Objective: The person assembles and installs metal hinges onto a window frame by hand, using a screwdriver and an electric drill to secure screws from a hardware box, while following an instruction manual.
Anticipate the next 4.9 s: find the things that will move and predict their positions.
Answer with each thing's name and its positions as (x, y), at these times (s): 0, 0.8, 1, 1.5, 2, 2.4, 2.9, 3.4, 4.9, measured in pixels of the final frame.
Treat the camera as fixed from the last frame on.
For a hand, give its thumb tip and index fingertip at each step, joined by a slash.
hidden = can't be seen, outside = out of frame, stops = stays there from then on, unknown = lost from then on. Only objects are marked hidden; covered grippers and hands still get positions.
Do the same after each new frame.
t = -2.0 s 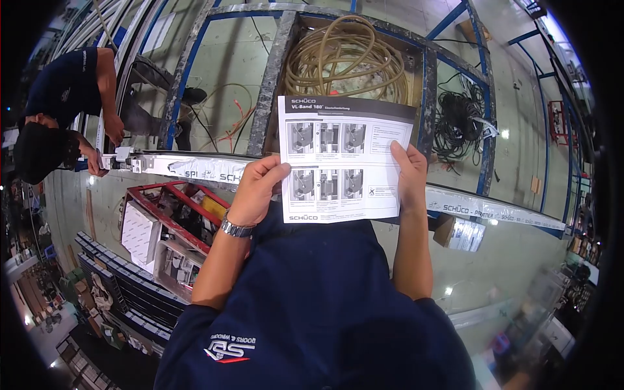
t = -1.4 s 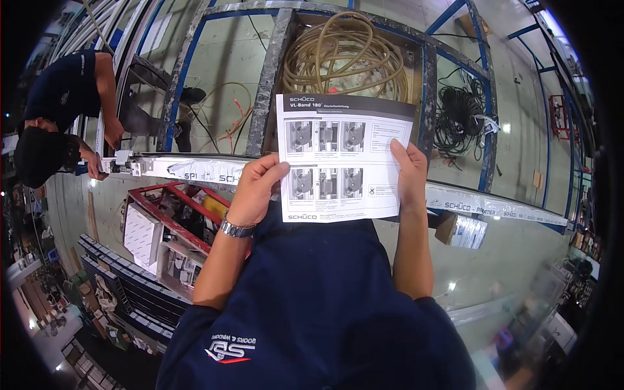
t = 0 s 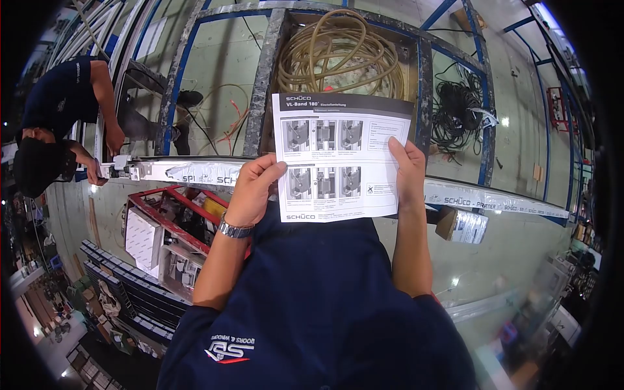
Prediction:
printed instruction sheet: (340, 158) (340, 160) (340, 159) (341, 158) (343, 157) (342, 156) (338, 158) (322, 146) (216, 297)
left hand: (283, 163)/(291, 162) (283, 164)/(292, 161) (283, 164)/(293, 160) (281, 165)/(290, 166) (286, 165)/(296, 161) (286, 164)/(297, 157) (283, 164)/(294, 161) (266, 156)/(278, 154) (229, 310)/(230, 305)

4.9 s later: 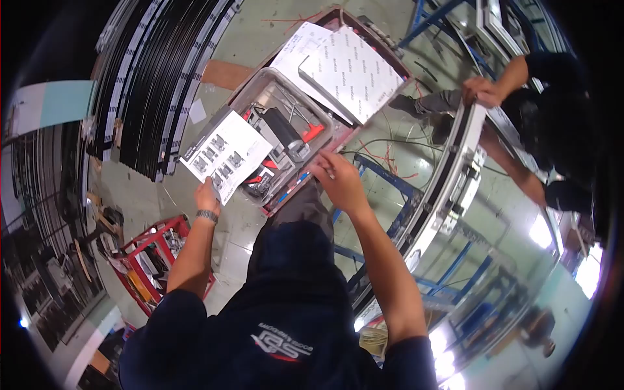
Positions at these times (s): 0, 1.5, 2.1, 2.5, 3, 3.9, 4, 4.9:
printed instruction sheet: (226, 156) (267, 155) stops
silver metal hinge: (280, 136) (420, 331) (399, 363) (422, 363) (474, 330) (413, 337) (414, 337) (413, 344)
black plastic hinge cover: (281, 126) (429, 333) (399, 364) (414, 366) (472, 331) (414, 334) (415, 334) (419, 344)
left hand: (208, 176)/(213, 175) (397, 324)/(414, 288) (395, 354)/(400, 340) (414, 357)/(421, 336) (447, 327)/(444, 320) (391, 313)/(401, 300) (388, 297)/(397, 289) (404, 352)/(424, 329)
right hand: (315, 170)/(321, 154) (398, 332)/(416, 305) (379, 363)/(398, 355) (395, 361)/(410, 353) (422, 338)/(437, 328) (387, 338)/(379, 335) (387, 342)/(381, 337) (396, 341)/(391, 327)

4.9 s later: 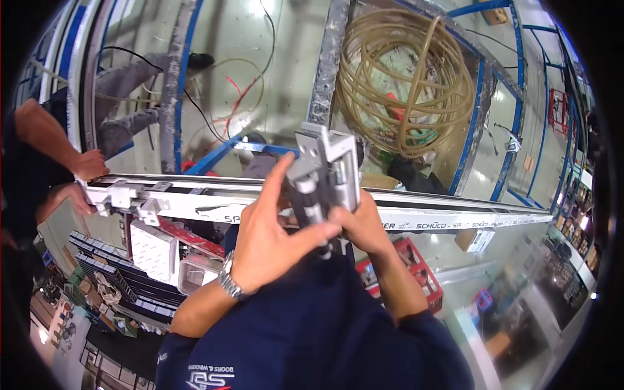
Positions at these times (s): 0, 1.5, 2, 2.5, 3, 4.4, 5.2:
silver metal hinge: (327, 183) (367, 223) (374, 214) (388, 238) (412, 258) (411, 264) (405, 256)
black plastic hinge cover: (300, 200) (196, 174) (210, 178) (234, 189) hidden hidden hidden
left hand: (329, 227)/(289, 157) (200, 184)/(169, 132) (204, 186)/(198, 162) (206, 192)/(227, 180) (205, 194)/(221, 182) (252, 232)/(242, 194) (240, 225)/(212, 196)
right hand: (328, 210)/(325, 192) (366, 218)/(345, 217) (376, 200)/(352, 207) (390, 231)/(369, 231) (418, 266)/(401, 237) (412, 278)/(400, 252) (416, 271)/(395, 241)

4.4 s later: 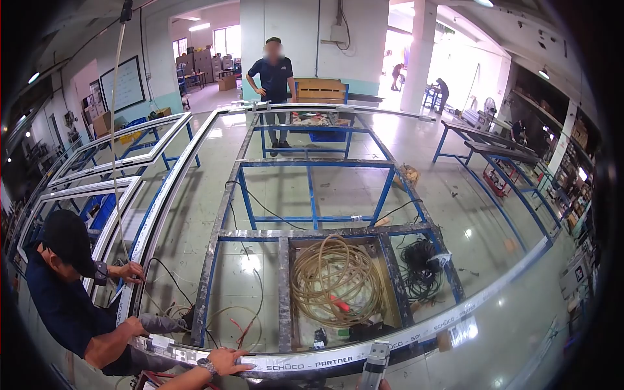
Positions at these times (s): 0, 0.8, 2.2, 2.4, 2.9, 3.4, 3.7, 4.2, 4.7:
silver metal hinge: (374, 369) (365, 365) (303, 312) (309, 316) (310, 319) (324, 333) (328, 339) stops
black plastic hinge cover: hidden hidden (237, 353) (246, 348) (251, 355) stops
left hand: (251, 368)/(245, 354) (243, 365)/(227, 352) (262, 358)/(260, 347) (239, 346)/(239, 339) (243, 350)/(243, 348) (246, 345)/(245, 345) (247, 348)/(245, 347) (249, 349)/(248, 347) (253, 350)/(252, 351)
right hand: (378, 374)/(364, 368) (375, 367)/(356, 362) (299, 307)/(300, 320) (305, 311)/(305, 323) (307, 313)/(305, 326) (321, 329)/(317, 339) (324, 333)/(319, 342) (323, 334)/(317, 343) (329, 333)/(319, 341)

